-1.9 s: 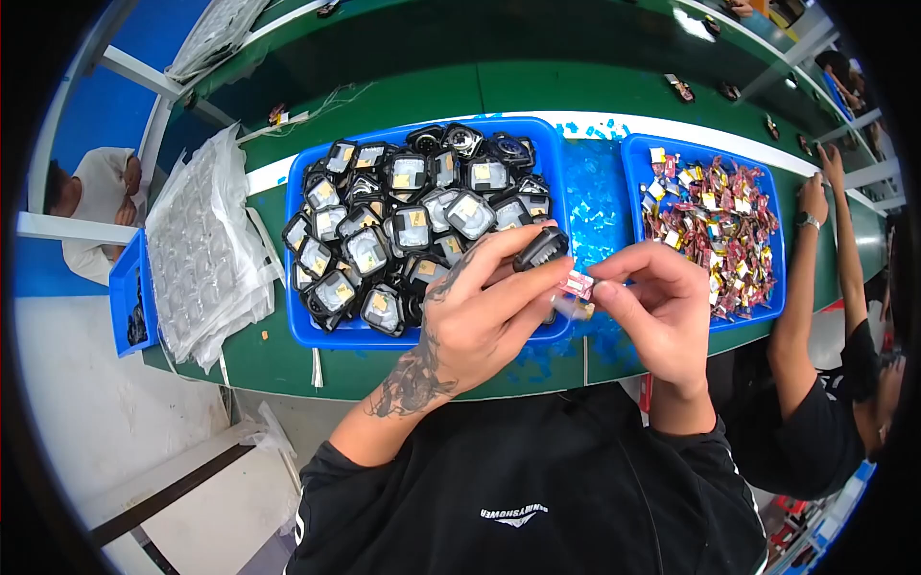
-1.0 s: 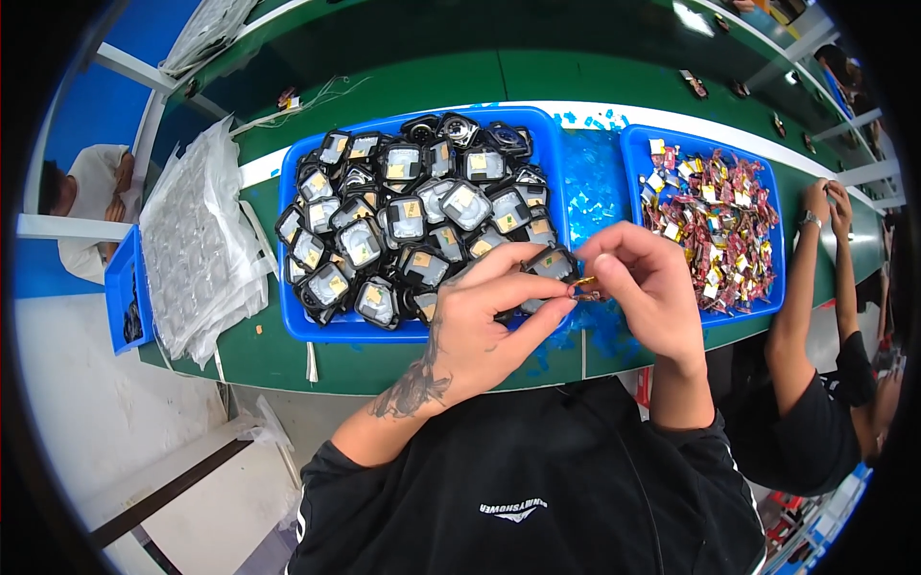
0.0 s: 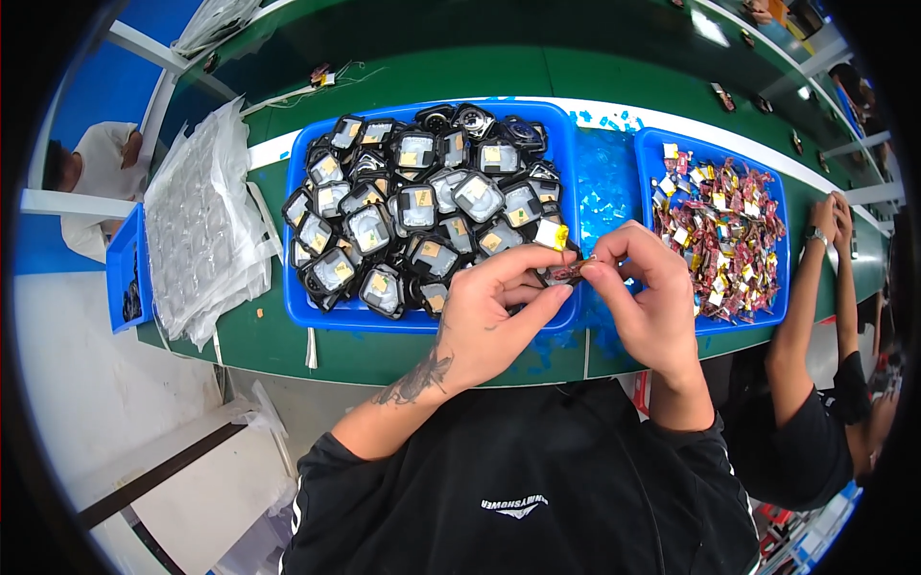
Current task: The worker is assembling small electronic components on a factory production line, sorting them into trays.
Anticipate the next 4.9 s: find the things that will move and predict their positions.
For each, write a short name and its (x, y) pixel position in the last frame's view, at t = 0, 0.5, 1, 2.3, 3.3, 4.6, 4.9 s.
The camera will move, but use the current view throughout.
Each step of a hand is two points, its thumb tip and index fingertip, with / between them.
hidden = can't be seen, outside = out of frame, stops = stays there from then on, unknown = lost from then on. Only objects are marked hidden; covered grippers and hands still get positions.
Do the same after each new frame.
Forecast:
black smartwatch case: (555, 275) (551, 267) (553, 256) (647, 73) stops
red circuit board with battery: (564, 266) (565, 261) (561, 254) (642, 68) stops
black smartwatch case: hidden hidden hidden (434, 265) (566, 237) (544, 231) (554, 236)
red circuit board with battery: hidden hidden hidden (666, 177) (621, 277) (550, 261) (554, 263)
left hand: (561, 297)/(562, 255) (556, 293)/(533, 238) (553, 281)/(534, 243) (439, 267)/(433, 236) (596, 284)/(596, 265) (541, 267)/(538, 193) (546, 277)/(553, 205)
right hand: (586, 266)/(596, 261) (582, 275)/(594, 270) (577, 273)/(589, 242) (668, 179)/(670, 168) (636, 260)/(632, 260) (567, 257)/(562, 244) (564, 258)/(563, 247)

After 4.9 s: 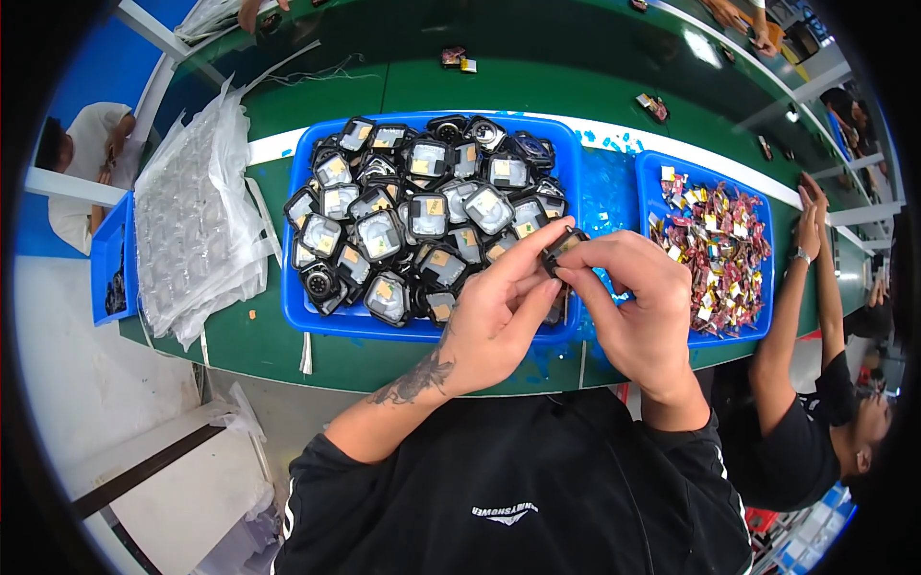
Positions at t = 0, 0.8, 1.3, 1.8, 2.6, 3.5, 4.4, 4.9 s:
black smartwatch case: (564, 250) (555, 233) (559, 275) (548, 283) (561, 291) (565, 272) (723, 117) (723, 117)
red circuit board with battery: (564, 276) (570, 280) (599, 304) (580, 284) (577, 295) (570, 271) (720, 112) (720, 112)
black smartwatch case: hidden hidden hidden hidden hidden hidden (528, 156) (498, 185)
left hand: (554, 289)/(563, 220) (546, 263)/(548, 200) (549, 298)/(586, 279) (545, 299)/(571, 278) (569, 309)/(578, 271) (561, 299)/(565, 239) (193, 330)/(174, 278) (437, 269)/(381, 189)
right hand: (574, 271)/(575, 261) (568, 307)/(584, 259) (584, 323)/(589, 305) (584, 291)/(590, 286) (587, 307)/(597, 281) (571, 290)/(586, 247) (556, 156)/(551, 141) (508, 197)/(505, 168)

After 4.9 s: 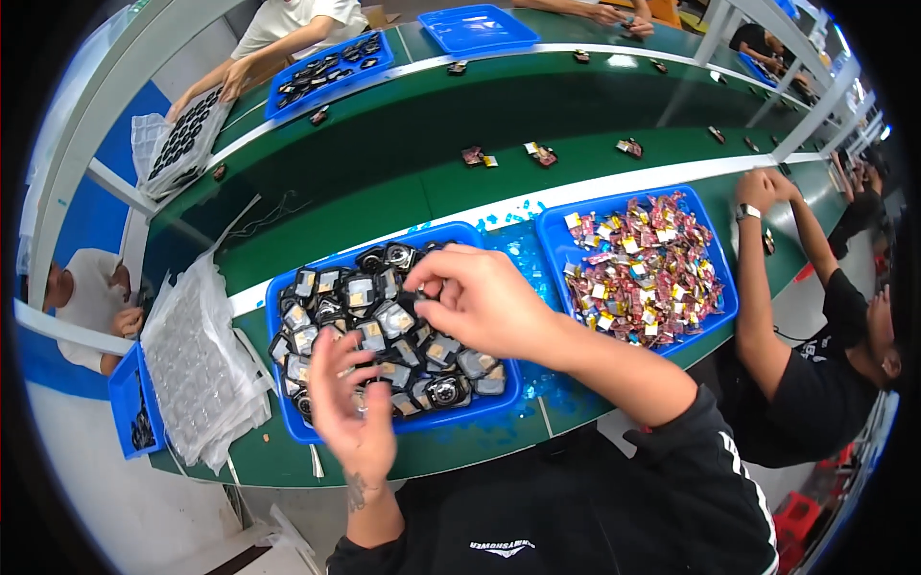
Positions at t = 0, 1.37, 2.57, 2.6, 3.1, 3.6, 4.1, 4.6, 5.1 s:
black smartwatch case: (413, 300) (496, 348) (475, 348) (479, 348) (480, 332) (485, 337) (491, 343) (478, 342) (473, 361)
red circuit board with battery: hidden (533, 353) (511, 355) (514, 357) (526, 341) (496, 352) (509, 371) (505, 370) (496, 372)
left hand: (381, 378)/(327, 329) (535, 377)/(536, 362) (516, 361)/(518, 356) (517, 363)/(521, 357) (490, 351)/(479, 296) (501, 363)/(490, 310) (497, 368)/(491, 316) (499, 373)/(506, 343) (491, 371)/(500, 351)
right hand: (423, 307)/(414, 285) (546, 344)/(541, 322) (553, 323)/(533, 304) (547, 329)/(527, 310) (539, 342)/(536, 331) (507, 348)/(506, 341) (510, 344)/(525, 332) (531, 366)/(528, 352) (519, 373)/(518, 359)

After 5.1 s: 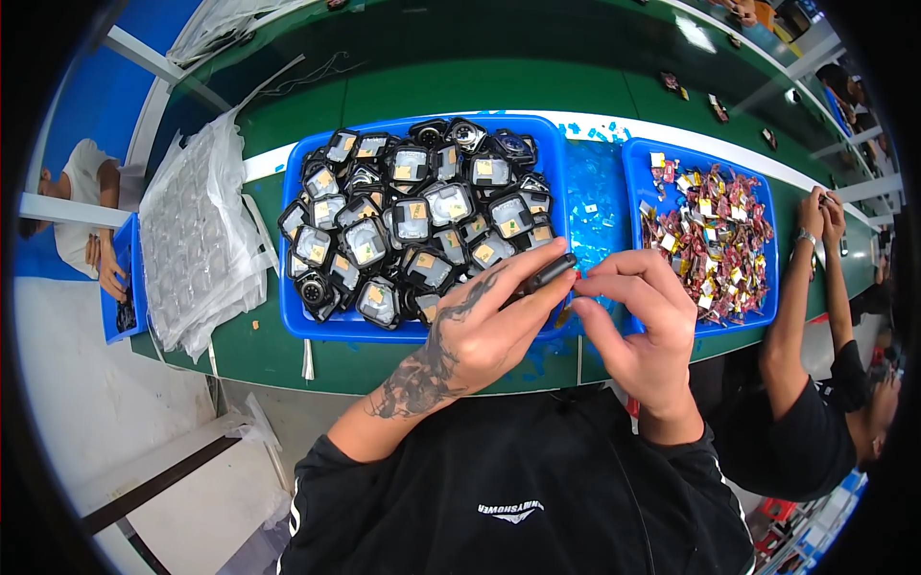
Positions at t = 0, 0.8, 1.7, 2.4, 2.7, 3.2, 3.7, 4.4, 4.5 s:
black smartwatch case: (547, 275) (557, 286) (527, 266) (611, 67) stops
red circuit board with battery: (573, 295) (572, 295) (529, 263) (607, 59) stops
black smartwatch case: hidden hidden hidden (407, 220) (493, 228) (532, 260) (584, 232) (550, 241) (551, 241)
red circuit board with battery: hidden hidden hidden hidden hidden (662, 186) (630, 298) (596, 274) (596, 273)
left hand: (546, 292)/(567, 271) (555, 305)/(564, 291) (539, 295)/(514, 236) (418, 231)/(406, 209) (511, 230)/(506, 184) (530, 258)/(537, 223) (612, 311)/(617, 279) (588, 292)/(585, 275) (587, 290)/(584, 274)
right hand: (581, 303)/(588, 287) (595, 307)/(597, 283) (556, 281)/(566, 234) (585, 86)/(598, 70) (527, 239)/(525, 218) (664, 202)/(670, 193) (652, 273)/(641, 248) (610, 269)/(616, 260) (609, 269)/(616, 261)

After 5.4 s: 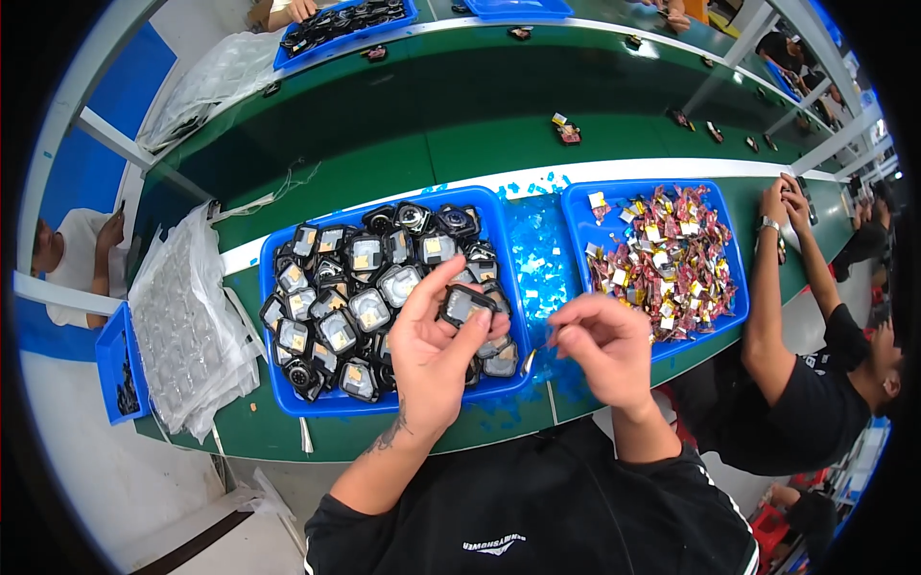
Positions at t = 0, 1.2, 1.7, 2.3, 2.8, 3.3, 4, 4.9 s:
black smartwatch case: (468, 308) (519, 326) (512, 337) (500, 327) (503, 353) (497, 346) (505, 157) (542, 136)
red circuit board with battery: (551, 342) (520, 351) (535, 364) (518, 359) (511, 369) (505, 358) (498, 154) (536, 130)
left hand: (485, 312)/(463, 262) (522, 349)/(520, 301) (510, 363)/(507, 308) (506, 359)/(531, 338) (515, 374)/(522, 355) (510, 363)/(506, 316) (445, 420)/(417, 382) (337, 377)/(341, 357)
right hand: (557, 334)/(551, 322) (540, 336)/(541, 331) (522, 351)/(538, 345) (545, 349)/(547, 330) (545, 362)/(547, 348) (535, 347)/(551, 319) (518, 157)/(518, 127) (623, 220)/(629, 214)

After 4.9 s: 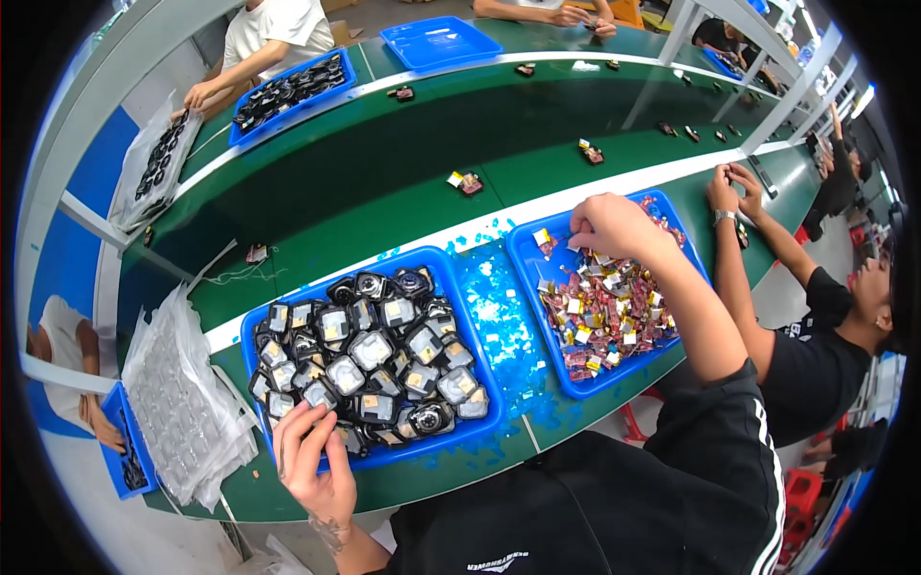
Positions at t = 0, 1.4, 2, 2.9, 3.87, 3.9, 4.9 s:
red circuit board with battery: (578, 241) (500, 409) (505, 400) (512, 390) (475, 388) (476, 388) (493, 401)
black smartwatch case: hidden hidden hidden (441, 347) (473, 362) (473, 363) (461, 386)
left hand: (330, 436)/(331, 418) (497, 407)/(499, 392) (503, 395)/(503, 379) (440, 364)/(428, 331) (468, 391)/(463, 347) (468, 392)/(463, 348) (456, 406)/(481, 388)
right hand: (578, 249)/(583, 242) (506, 390)/(509, 380) (523, 353)/(498, 337) (517, 387)/(511, 366) (481, 383)/(481, 376) (480, 383)/(480, 376) (504, 393)/(503, 383)

